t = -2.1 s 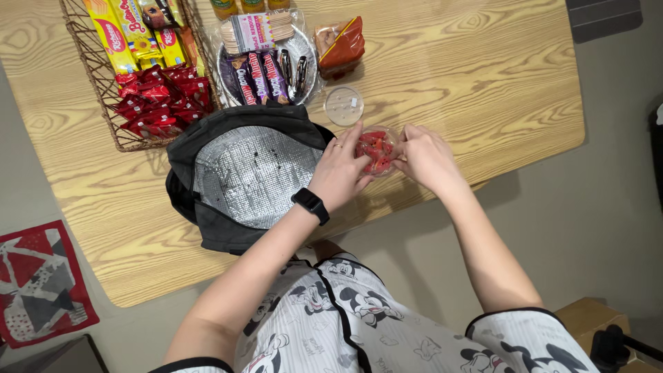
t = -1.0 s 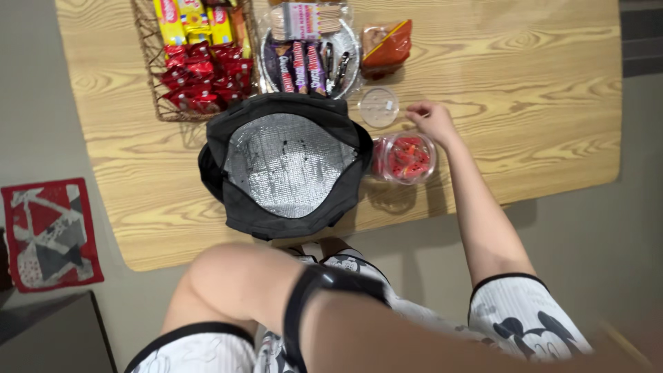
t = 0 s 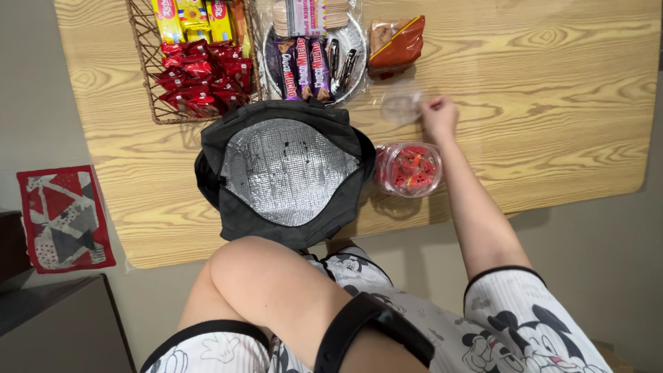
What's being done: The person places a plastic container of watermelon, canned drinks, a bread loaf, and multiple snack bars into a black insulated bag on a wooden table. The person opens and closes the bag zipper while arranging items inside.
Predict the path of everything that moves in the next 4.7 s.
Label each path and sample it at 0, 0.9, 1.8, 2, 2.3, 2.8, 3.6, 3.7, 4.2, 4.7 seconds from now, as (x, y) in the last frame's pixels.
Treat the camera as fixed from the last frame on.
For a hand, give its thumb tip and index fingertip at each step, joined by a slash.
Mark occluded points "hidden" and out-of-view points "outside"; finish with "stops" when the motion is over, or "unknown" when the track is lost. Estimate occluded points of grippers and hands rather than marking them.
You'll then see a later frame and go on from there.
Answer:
round clear plastic lid: (402, 105) (428, 164) (407, 170) stops
left hand: outside (388, 185)/(384, 125) (390, 194)/(391, 123) (391, 192)/(394, 124) (390, 190)/(394, 124) (392, 190)/(395, 124) (392, 190)/(397, 132) stops
right hand: (422, 104)/(428, 106) (431, 194)/(433, 183) (422, 197)/(396, 142) (418, 198)/(402, 137) (386, 176)/(444, 136) (431, 194)/(398, 135) (419, 198)/(399, 138) (402, 192)/(424, 135) (422, 210)/(409, 133) (403, 197)/(410, 131)

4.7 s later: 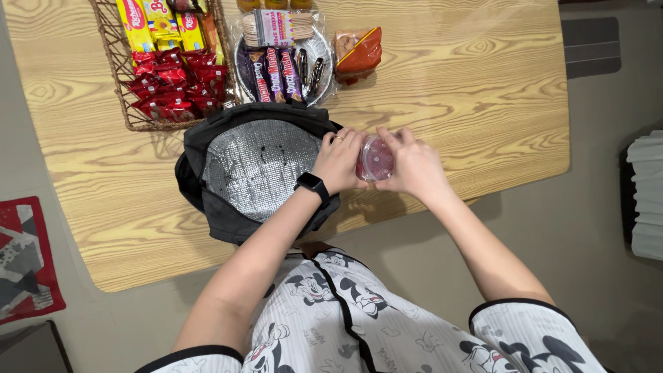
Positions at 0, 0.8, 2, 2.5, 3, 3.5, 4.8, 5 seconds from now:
clear plastic watermelon container: (374, 159) (377, 138) outside outside outside stops
round clear plastic lid: (381, 157) (389, 138) outside outside outside outside hidden hidden
black insulated bag: (261, 171) (261, 171) (261, 171) (261, 171) (261, 171) (261, 171) (275, 178) (274, 180)
bread loaf in orange wrapper: (357, 54) (357, 54) (357, 54) (357, 54) (357, 54) (362, 53) (373, 38) (373, 38)
left hand: (366, 189)/(366, 133) (366, 167)/(362, 128) (277, 92)/(267, 66) (271, 93)/(260, 67) (261, 96)/(249, 73) (255, 101)/(243, 76) (341, 173)/(332, 172) (346, 182)/(337, 179)
right hand: (380, 190)/(381, 127) (370, 165)/(394, 106) outside outside (363, 69)/(364, 1) (374, 75)/(363, 26) (351, 168)/(349, 164) (352, 165)/(351, 154)

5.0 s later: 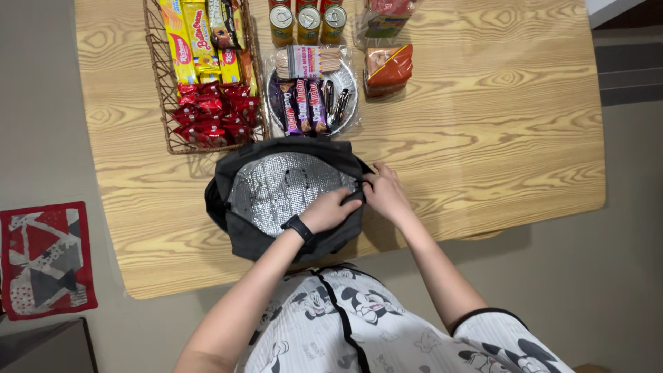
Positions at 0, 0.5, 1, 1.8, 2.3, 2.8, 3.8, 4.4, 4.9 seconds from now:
left hand: (358, 202)/(350, 199) (332, 178)/(342, 179) (339, 183)/(338, 184) (330, 180)/(329, 181) (363, 199)/(356, 189) (360, 195)/(356, 190) (214, 196)/(210, 204) (216, 198)/(215, 204) (220, 196)/(216, 200)
right hand: (365, 186)/(365, 176) (357, 184)/(360, 174) (359, 183)/(360, 181) (363, 190)/(363, 193) (365, 186)/(364, 188) (358, 197)/(362, 184) (357, 190)/(360, 184) (229, 209)/(222, 199) (234, 201)/(232, 198)

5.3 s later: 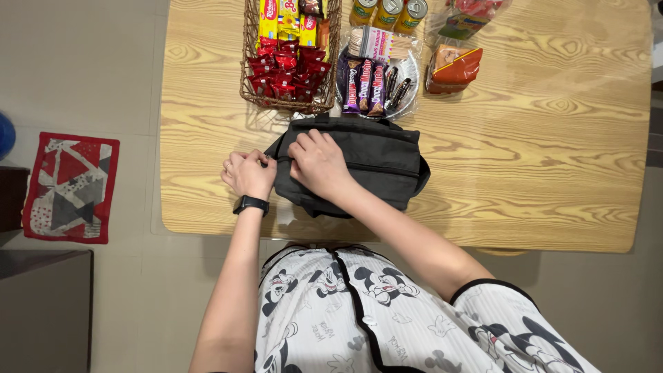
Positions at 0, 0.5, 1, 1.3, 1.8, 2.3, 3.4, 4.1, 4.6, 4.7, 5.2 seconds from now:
black insulated bag: (348, 166) (349, 166) (351, 164) (346, 165) (347, 164) (336, 160) (346, 160) (343, 160) stops
left hand: (271, 162)/(265, 164) (271, 167)/(260, 158) (269, 161)/(260, 155) (266, 153)/(262, 155) (271, 154)/(269, 149) (268, 149)/(266, 147) (237, 161)/(236, 160) (265, 174)/(264, 162) stops
right hand: (294, 162)/(293, 154) (239, 210)/(248, 185) (250, 214)/(260, 193) (418, 135)/(433, 124) (421, 157)/(400, 154) (375, 132)/(391, 109) (266, 161)/(270, 164) (261, 164)/(254, 171) (263, 162)/(266, 163) (273, 163)/(276, 163) (355, 168)/(348, 166)

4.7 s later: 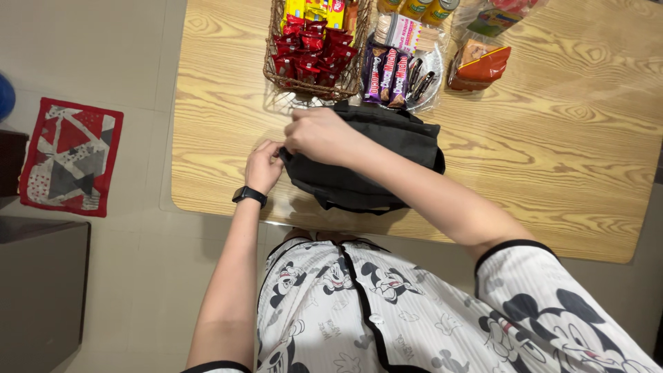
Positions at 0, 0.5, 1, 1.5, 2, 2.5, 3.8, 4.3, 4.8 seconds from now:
black insulated bag: (363, 156) (365, 157) (380, 164) (371, 167) (370, 166) (369, 165) (358, 166) (361, 164) (369, 166)
left hand: (282, 157)/(285, 147) (281, 155)/(284, 146) (314, 141)/(314, 135) (363, 160)/(352, 163) (359, 159)/(349, 165) (359, 158)/(349, 165) (422, 203)/(422, 200) (413, 189)/(413, 158) (329, 132)/(327, 116)
right hand: (296, 151)/(300, 151) (383, 162)/(376, 160) (374, 174)/(377, 163) (375, 160)/(380, 148) (417, 169)/(422, 157) (445, 180)/(452, 171) (433, 177)/(430, 172) (441, 179)/(442, 165) (419, 155)/(428, 137)

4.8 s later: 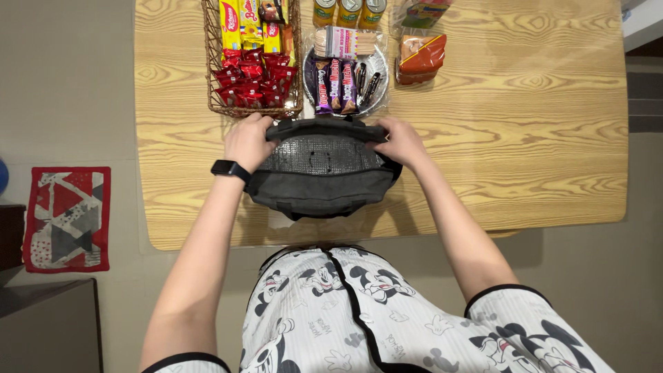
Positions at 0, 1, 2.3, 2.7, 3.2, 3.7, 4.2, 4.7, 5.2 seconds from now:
black insulated bag: (322, 168) (316, 163) (321, 184) (324, 186) (323, 178) (324, 176) (325, 175) (317, 171) (317, 171)
left hand: (275, 144)/(269, 129) (273, 205)/(280, 200) (302, 142)/(292, 133) (298, 179)/(297, 169) (343, 161)/(340, 155) (348, 129)/(328, 122) (345, 133)/(329, 129) (299, 151)/(294, 134) (287, 145)/(285, 130)
right hand: (371, 148)/(375, 129) (373, 205)/(356, 186) (360, 203)/(346, 164) (358, 200)/(351, 170) (301, 211)/(305, 205) (301, 241)/(309, 231) (302, 235)/(311, 223) (334, 162)/(344, 133) (345, 158)/(338, 143)

